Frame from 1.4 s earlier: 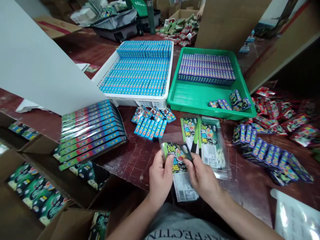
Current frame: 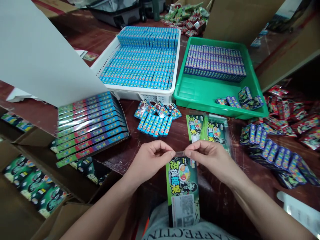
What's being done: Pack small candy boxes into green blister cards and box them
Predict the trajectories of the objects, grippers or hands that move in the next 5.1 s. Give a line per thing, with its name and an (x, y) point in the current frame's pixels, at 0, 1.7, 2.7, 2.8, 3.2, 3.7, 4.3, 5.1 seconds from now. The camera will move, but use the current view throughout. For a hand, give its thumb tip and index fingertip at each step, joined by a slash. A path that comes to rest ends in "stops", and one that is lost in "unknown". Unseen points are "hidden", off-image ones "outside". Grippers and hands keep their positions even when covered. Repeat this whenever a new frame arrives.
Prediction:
green blister card in clear sleeve: (182, 191) (187, 167) (211, 165) (212, 165) (215, 159) (225, 157) (250, 170) (219, 179)
blue candy box: hidden (231, 180) (266, 183) (267, 185) (283, 186) (280, 179) (290, 185) hidden
purple candy box: (307, 171) (307, 171) (307, 171) (307, 171) (307, 171) (307, 171) (307, 171) (305, 164)
left hand: (175, 154)/(174, 156) (170, 142)/(168, 145) (198, 138)/(192, 142) (200, 138)/(193, 141) (207, 131)/(197, 133) (212, 126)/(204, 131) (223, 138)/(212, 140) (219, 155)/(200, 148)
right hand: (185, 154)/(185, 155) (226, 193)/(224, 164) (267, 182)/(267, 172) (268, 184)/(265, 173) (285, 181)/(276, 174) (286, 179)/(277, 172) (286, 180)/(282, 165) outside/(309, 146)

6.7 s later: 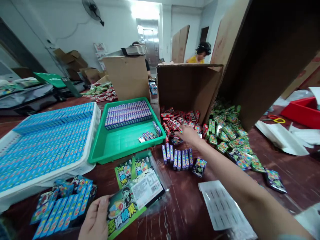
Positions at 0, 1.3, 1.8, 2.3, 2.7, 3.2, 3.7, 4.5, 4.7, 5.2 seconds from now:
green blister card in clear sleeve: (135, 201) (134, 202) (140, 203) (147, 205) (145, 225) (143, 216) (141, 224) (139, 235) (140, 228) (144, 222)
red candy box: (177, 139) (167, 185) hidden hidden hidden hidden hidden hidden hidden hidden
green candy box: hidden hidden (242, 143) (224, 165) (184, 215) (171, 192) (169, 196) (188, 227) (188, 226) (174, 202)
right hand: (175, 132)/(176, 128) (162, 175)/(159, 171) (236, 147)/(238, 138) (233, 162)/(221, 155) (180, 205)/(180, 201) (174, 197)/(173, 191) (173, 205)/(173, 199) (170, 213)/(172, 211) (169, 196)/(167, 185) (169, 176)/(167, 176)

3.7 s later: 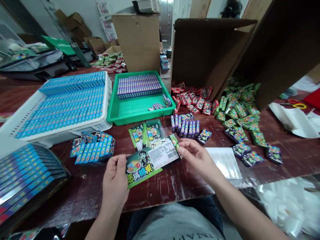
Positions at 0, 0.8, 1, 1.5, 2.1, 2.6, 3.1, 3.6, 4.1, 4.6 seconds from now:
green blister card in clear sleeve: (151, 161) (149, 167) (150, 163) (153, 161) (151, 159) (158, 156) (182, 186) (187, 182) (193, 186) (188, 180)
green candy box: (175, 145) (190, 163) (189, 165) (179, 150) (176, 148) hidden hidden hidden hidden hidden
left hand: (127, 156)/(127, 158) (126, 158)/(125, 161) (126, 155)/(126, 159) (129, 155)/(129, 158) (124, 154)/(126, 157) (107, 166)/(129, 148) (163, 184)/(168, 176) (174, 162)/(172, 158) (185, 156)/(182, 158) (180, 153)/(179, 154)
right hand: (179, 149)/(178, 149) (176, 153)/(178, 154) (175, 144)/(174, 139) (176, 132)/(174, 133) (178, 146)/(176, 137) (181, 151)/(182, 140) (189, 161)/(181, 149) (192, 161)/(185, 153) (194, 157)/(195, 159) (213, 161)/(207, 144)

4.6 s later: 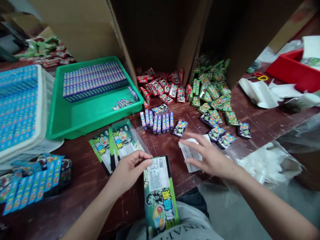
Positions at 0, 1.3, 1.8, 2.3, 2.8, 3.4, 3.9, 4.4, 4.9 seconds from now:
green blister card in clear sleeve: (160, 197) (168, 175) (168, 175) (168, 175) (159, 182) (148, 195) (136, 190) (147, 203) (154, 212)
white sticker sheet: (197, 153) (190, 151) stops
left hand: (152, 162)/(152, 161) (185, 133)/(182, 138) (187, 136)/(184, 135) (188, 136)/(185, 138) (156, 149)/(157, 144) (147, 164)/(151, 164) (131, 165)/(132, 156) (136, 185)/(134, 168) (148, 177)/(150, 171)
right hand: (188, 161)/(181, 143) (213, 134)/(206, 137) (213, 134)/(213, 142) (213, 134)/(209, 125) (205, 135)/(204, 122) (156, 162)/(150, 137) (166, 160)/(169, 132) (158, 169)/(161, 140) (157, 173)/(156, 171)

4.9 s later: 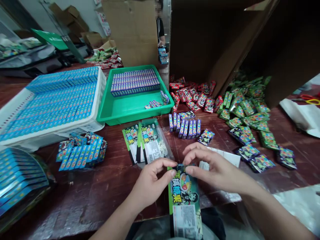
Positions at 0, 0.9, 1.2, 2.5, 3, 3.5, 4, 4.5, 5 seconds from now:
green blister card in clear sleeve: (185, 205) (75, 208) (46, 223) (53, 214) stops
green blister card in clear sleeve: (152, 142) (152, 142) (153, 145) (136, 168) (118, 177) (124, 196) (113, 207) (144, 172) (149, 163)
blue candy box: hidden hidden hidden hidden hidden hidden (118, 143) (156, 155) (184, 148)
left hand: (176, 172)/(177, 167) (92, 208)/(97, 176) (57, 216)/(51, 201) (131, 160)/(133, 154) (111, 165)/(116, 162) (103, 185)/(103, 179) (102, 207)/(52, 203) (140, 185)/(161, 173) (164, 177)/(162, 142)
right hand: (189, 169)/(187, 166) (117, 153)/(113, 145) (138, 147)/(142, 129) (136, 154)/(137, 148) (113, 155)/(117, 142) (115, 158)/(118, 147) (121, 156)/(117, 129) (161, 177)/(157, 140) (188, 165)/(191, 134)

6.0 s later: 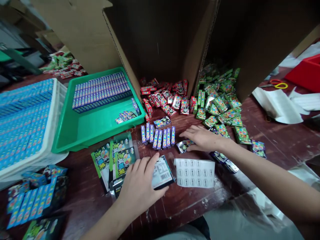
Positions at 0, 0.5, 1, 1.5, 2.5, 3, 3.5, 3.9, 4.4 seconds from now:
green blister card in clear sleeve: (145, 177) (149, 171) (145, 169) (143, 165) (132, 160) (135, 164) (135, 167) (132, 161) (134, 160)
purple candy box: (185, 145) (177, 155) (173, 156) (171, 155) (169, 146) (165, 149) (166, 154) (161, 139) (160, 150)
left hand: (163, 183)/(158, 155) (171, 170)/(160, 147) (162, 166)/(157, 146) (159, 165)/(155, 145) (147, 160)/(142, 139) (152, 166)/(145, 142) (154, 170)/(150, 145) (148, 160)/(141, 138) (152, 160)/(147, 140)
right hand: (188, 148)/(180, 139) (175, 156)/(174, 144) (175, 152)/(173, 148) (172, 149)/(164, 147) (167, 140)/(158, 138) (164, 138)/(159, 128) (163, 145)/(161, 142) (163, 132)/(162, 124) (163, 144)/(154, 140)

